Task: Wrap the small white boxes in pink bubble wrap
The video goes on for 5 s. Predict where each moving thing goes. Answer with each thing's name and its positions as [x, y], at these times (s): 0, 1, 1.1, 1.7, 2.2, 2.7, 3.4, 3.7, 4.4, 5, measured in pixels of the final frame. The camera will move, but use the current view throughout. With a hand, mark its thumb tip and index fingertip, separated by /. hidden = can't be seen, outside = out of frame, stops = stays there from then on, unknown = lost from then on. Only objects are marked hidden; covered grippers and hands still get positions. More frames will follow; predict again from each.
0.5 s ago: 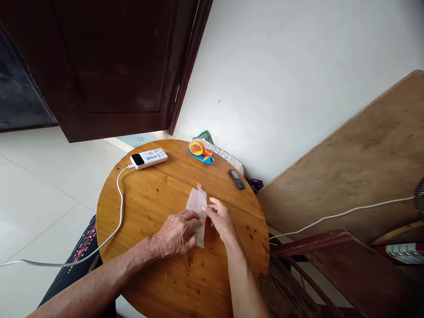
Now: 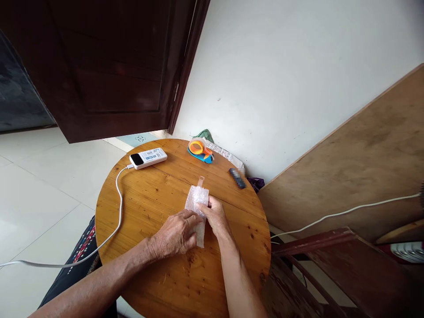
pink bubble wrap sheet: [197, 208] [195, 227] [196, 230] [197, 237] [197, 224] [196, 225] [196, 223] [195, 223] [194, 225] [192, 225]
left hand: [191, 234]/[203, 223] [190, 230]/[194, 204] [192, 232]/[197, 212] [192, 231]/[192, 226] [196, 227]/[194, 214] [194, 231]/[194, 217] [196, 223]/[191, 203] [196, 224]/[192, 204] [197, 230]/[191, 199] [199, 232]/[194, 201]
right hand: [196, 203]/[197, 202] [203, 227]/[202, 227] [202, 231]/[201, 232] [195, 242]/[195, 237] [201, 220]/[199, 224] [204, 218]/[199, 224] [201, 224]/[200, 208] [201, 223]/[202, 208] [202, 224]/[201, 214] [196, 224]/[191, 218]

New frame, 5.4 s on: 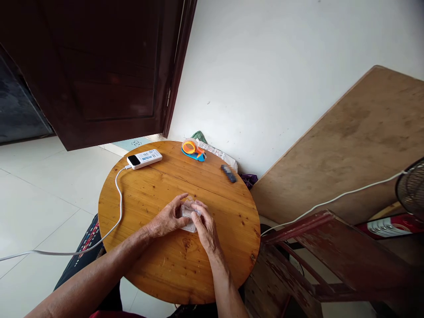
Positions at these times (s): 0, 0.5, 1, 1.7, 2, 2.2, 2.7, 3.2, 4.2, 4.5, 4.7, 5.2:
right hand: [193, 212]/[190, 206] [190, 213]/[188, 208] [196, 212]/[201, 198] [194, 214]/[198, 199] [194, 214]/[198, 199] [196, 207]/[195, 202] [197, 199]/[195, 205] [195, 199]/[194, 204] [197, 200]/[195, 206] [195, 202]/[193, 207] stops

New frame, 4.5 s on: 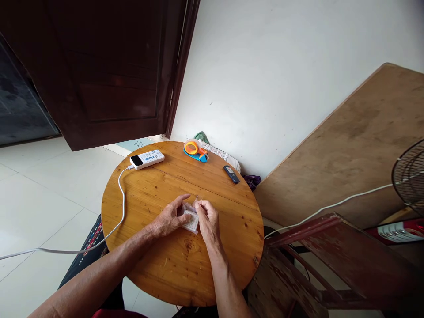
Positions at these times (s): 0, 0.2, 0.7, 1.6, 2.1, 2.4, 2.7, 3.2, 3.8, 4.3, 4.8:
left hand: [191, 216]/[190, 196] [189, 215]/[190, 196] [187, 215]/[191, 202] [187, 215]/[189, 207] stops
right hand: [197, 203]/[195, 208] [197, 204]/[195, 209] [198, 204]/[194, 207] [196, 210]/[193, 212] [195, 212]/[191, 212] [194, 211]/[191, 212] [194, 214]/[190, 216] [194, 217]/[188, 217] [198, 211]/[195, 213] [194, 215]/[192, 214] [200, 208]/[197, 210]

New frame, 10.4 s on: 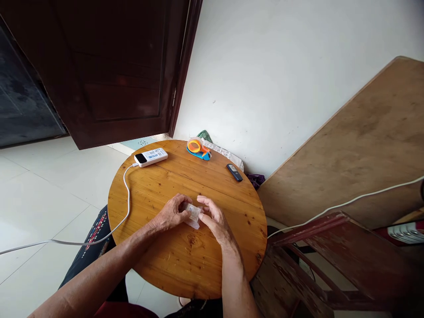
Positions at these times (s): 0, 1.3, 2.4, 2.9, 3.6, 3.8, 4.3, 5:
pink bubble wrap sheet: [193, 216] [196, 216] [195, 211] [193, 211] [200, 224] [199, 218] [199, 213] [197, 215]
left hand: [187, 213]/[191, 204] [196, 224]/[195, 195] [188, 203]/[185, 209] [189, 199]/[186, 208] [196, 214]/[192, 195] [182, 199]/[182, 194] [175, 194]/[176, 187] [174, 224]/[179, 222]
right hand: [200, 215]/[196, 201] [209, 195]/[205, 197] [206, 196]/[204, 192] [208, 198]/[205, 198] [206, 203]/[211, 189] [213, 200]/[212, 198] [219, 199]/[218, 197] [218, 201]/[218, 194]

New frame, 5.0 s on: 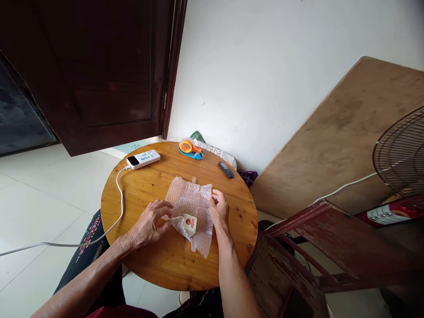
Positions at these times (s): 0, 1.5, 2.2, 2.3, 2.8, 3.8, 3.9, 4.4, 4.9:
pink bubble wrap sheet: [190, 212] [185, 208] [179, 209] [177, 209] [180, 211] [184, 213] [186, 214] [186, 213] [183, 208]
small white box with red logo: [189, 224] [219, 227] [245, 228] [243, 228] [229, 213] [225, 208] stops
left hand: [168, 221]/[172, 219] [175, 239]/[177, 223] [172, 240]/[175, 224] [175, 241]/[177, 223] [177, 247]/[177, 227] [181, 246]/[180, 225] [179, 239]/[176, 225] [173, 223]/[173, 212] [178, 218]/[183, 201]
right hand: [210, 197]/[211, 191] [220, 225]/[220, 211] [241, 226]/[245, 215] [238, 225]/[243, 215] [226, 213]/[226, 202] [190, 223]/[187, 218] [195, 231]/[193, 218] [191, 228]/[191, 214] [195, 226]/[194, 216]

